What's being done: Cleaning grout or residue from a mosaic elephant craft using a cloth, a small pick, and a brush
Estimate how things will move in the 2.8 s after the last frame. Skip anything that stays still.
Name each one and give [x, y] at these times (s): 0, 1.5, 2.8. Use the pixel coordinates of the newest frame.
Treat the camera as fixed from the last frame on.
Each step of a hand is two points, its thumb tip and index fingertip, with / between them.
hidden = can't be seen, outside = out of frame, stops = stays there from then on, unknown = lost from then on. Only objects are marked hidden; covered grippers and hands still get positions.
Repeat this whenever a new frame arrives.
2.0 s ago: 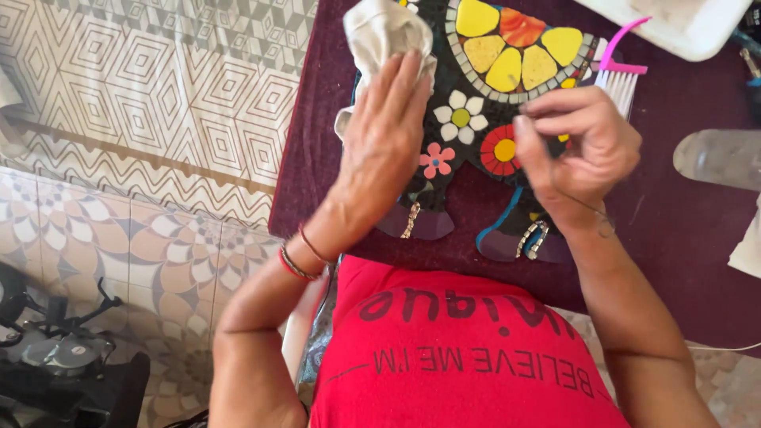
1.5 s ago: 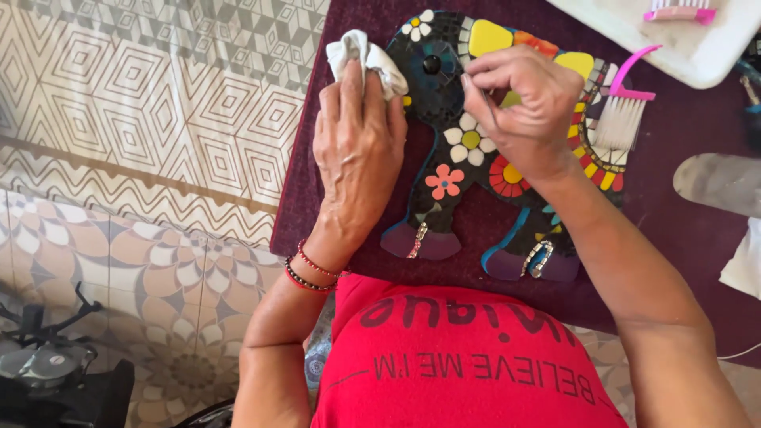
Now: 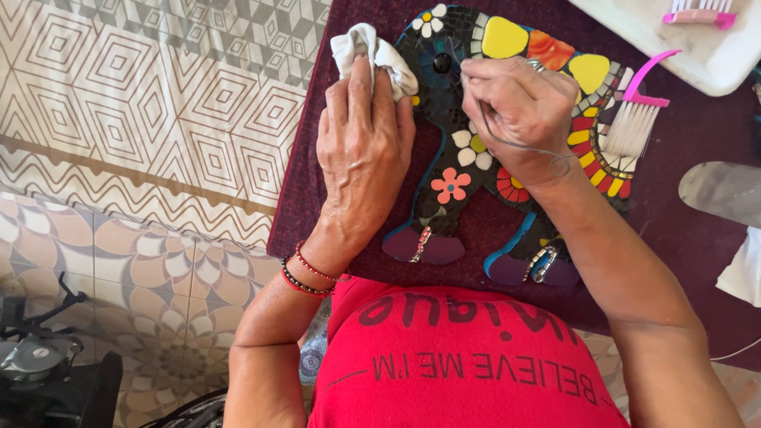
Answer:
white cloth: [372, 57] [465, 33] [541, 205]
thin metal wire pick: [505, 141] [625, 235] [655, 205]
left hand: [399, 91]/[380, 71] [433, 44]/[447, 40] [561, 282]/[598, 219]
right hand: [464, 65]/[478, 98] [561, 133]/[559, 162] [727, 144]/[710, 176]

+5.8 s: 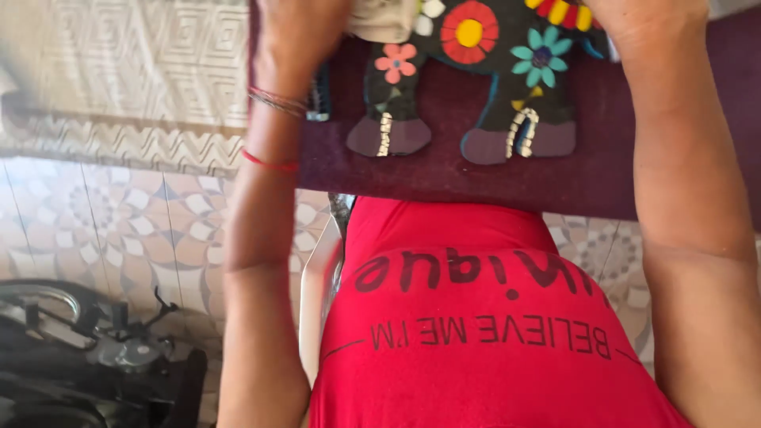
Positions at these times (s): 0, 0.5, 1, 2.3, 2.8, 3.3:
white cloth: [383, 19] [501, 29] hidden outside outside outside
left hand: [319, 13]/[329, 17] [476, 22]/outside outside outside outside outside

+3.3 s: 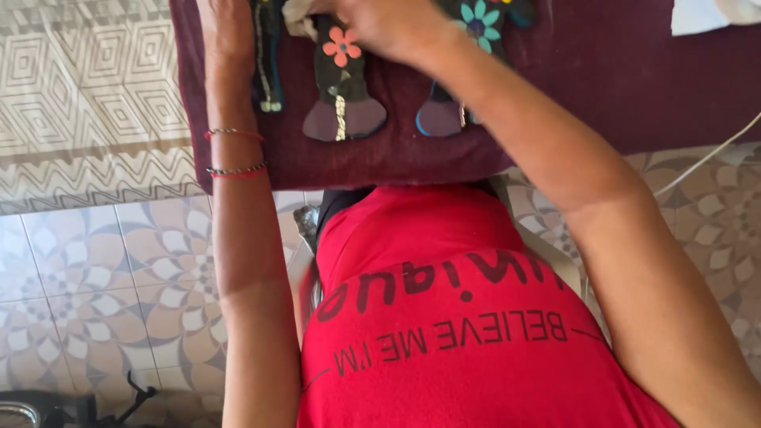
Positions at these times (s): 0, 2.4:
white cloth: [302, 17] [284, 1]
right hand: [342, 16]/[356, 21] [347, 30]/[331, 20]

